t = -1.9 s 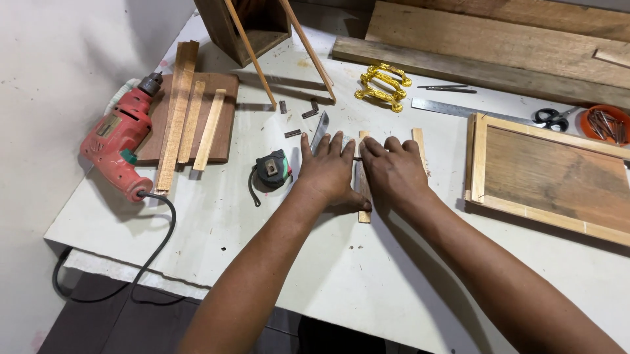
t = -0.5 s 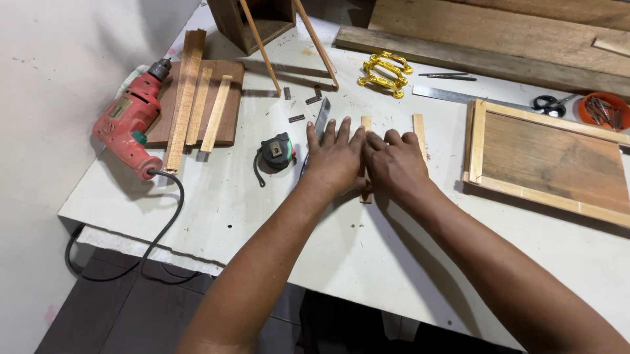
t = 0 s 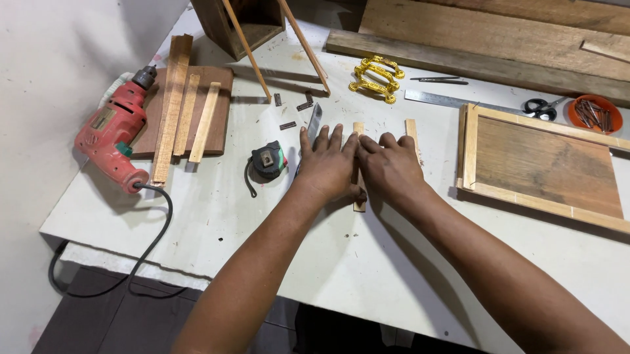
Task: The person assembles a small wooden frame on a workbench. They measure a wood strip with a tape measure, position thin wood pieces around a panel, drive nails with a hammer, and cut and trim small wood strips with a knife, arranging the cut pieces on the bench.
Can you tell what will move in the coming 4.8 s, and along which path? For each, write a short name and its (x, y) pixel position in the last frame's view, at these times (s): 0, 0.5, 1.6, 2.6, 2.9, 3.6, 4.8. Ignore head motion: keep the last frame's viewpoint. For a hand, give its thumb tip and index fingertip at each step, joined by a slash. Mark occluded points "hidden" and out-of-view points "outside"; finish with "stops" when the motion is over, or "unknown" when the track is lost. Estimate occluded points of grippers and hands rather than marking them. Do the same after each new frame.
small folded piece of sandpaper: hidden (357, 165) (355, 181) (353, 201) (353, 173) (353, 186) (359, 161)
left hand: (359, 199)/(353, 133) (357, 192)/(350, 130) (353, 187)/(357, 146) (342, 152)/(360, 138) (352, 148)/(357, 149) (346, 141)/(359, 148) (349, 143)/(361, 147)
right hand: (365, 169)/(358, 146) (364, 185)/(362, 156) (362, 198)/(364, 185) (375, 218)/(365, 197) (365, 197)/(359, 169) (371, 204)/(363, 183) (377, 177)/(369, 157)

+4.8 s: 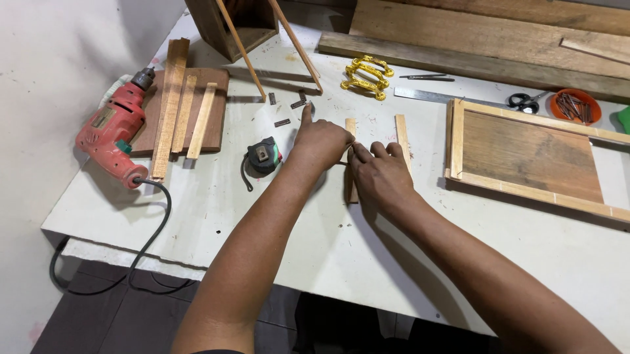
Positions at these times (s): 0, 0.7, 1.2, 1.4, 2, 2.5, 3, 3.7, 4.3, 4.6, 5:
small folded piece of sandpaper: (346, 156) (338, 165) (345, 189) (343, 185) (343, 176) (345, 162) (351, 152) (339, 146) (340, 152) (338, 143) (333, 120)
left hand: (337, 140)/(349, 144) (336, 140)/(344, 146) (332, 138)/(347, 141) (333, 138)/(347, 142) (331, 145)/(340, 144) (336, 146)/(349, 130) (337, 145)/(344, 119) (340, 191)/(338, 184) stops
right hand: (363, 172)/(356, 152) (352, 183)/(348, 163) (365, 206)/(355, 186) (365, 202)/(355, 182) (360, 191)/(353, 173) (360, 175)/(356, 159) (352, 169)/(348, 149) (353, 163)/(345, 150) (354, 173)/(344, 156) (348, 162)/(343, 146) (343, 139)/(340, 125)

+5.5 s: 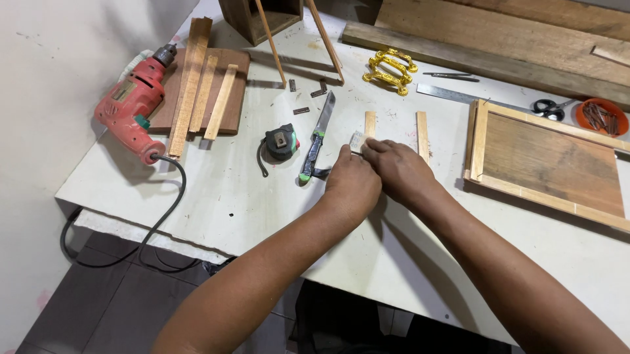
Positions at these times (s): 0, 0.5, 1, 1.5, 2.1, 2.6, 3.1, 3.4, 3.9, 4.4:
small folded piece of sandpaper: (360, 144) (356, 120) (359, 139) (361, 130) (358, 118) (365, 159) (400, 184) (396, 183) (397, 175) (396, 180)
left hand: (359, 188)/(355, 185) (360, 182)/(358, 179) (356, 188)/(356, 186) (358, 186)/(357, 185) (356, 187)/(354, 187) (361, 161)/(365, 154) (382, 171)/(363, 166) (367, 161)/(361, 162) (360, 156)/(355, 156) (389, 182)/(390, 164)
right hand: (373, 168)/(364, 147) (366, 138)/(362, 123) (373, 156)/(363, 143) (372, 151)/(365, 133) (366, 131)/(363, 124) (371, 177)/(362, 161) (410, 206)/(407, 185) (397, 192)/(393, 171) (397, 165)/(391, 150) (402, 201)/(405, 181)

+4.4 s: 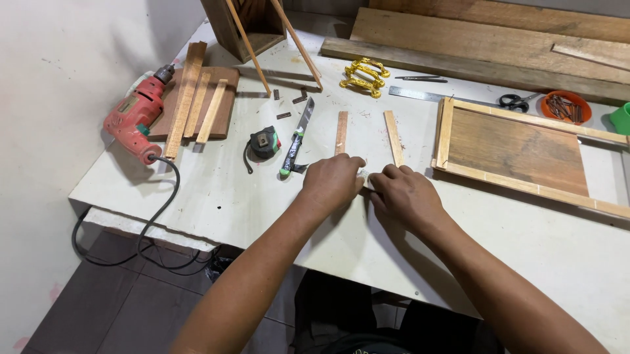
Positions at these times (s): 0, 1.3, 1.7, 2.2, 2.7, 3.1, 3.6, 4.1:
small folded piece of sandpaper: (365, 179) (337, 146) (335, 138) (335, 141) (336, 134) (335, 151) (334, 146) (333, 117)
left hand: (358, 181)/(360, 164) (330, 180)/(330, 128) (332, 175)/(324, 124) (332, 178)/(322, 126) (336, 175)/(323, 121) (334, 174)/(323, 122) (333, 172)/(322, 119) (336, 179)/(323, 122)
right hand: (372, 198)/(375, 180) (344, 158)/(338, 147) (345, 147)/(340, 136) (346, 152)/(342, 143) (347, 147)/(342, 135) (343, 162)/(340, 149) (335, 155)/(336, 145) (342, 127)/(337, 118)

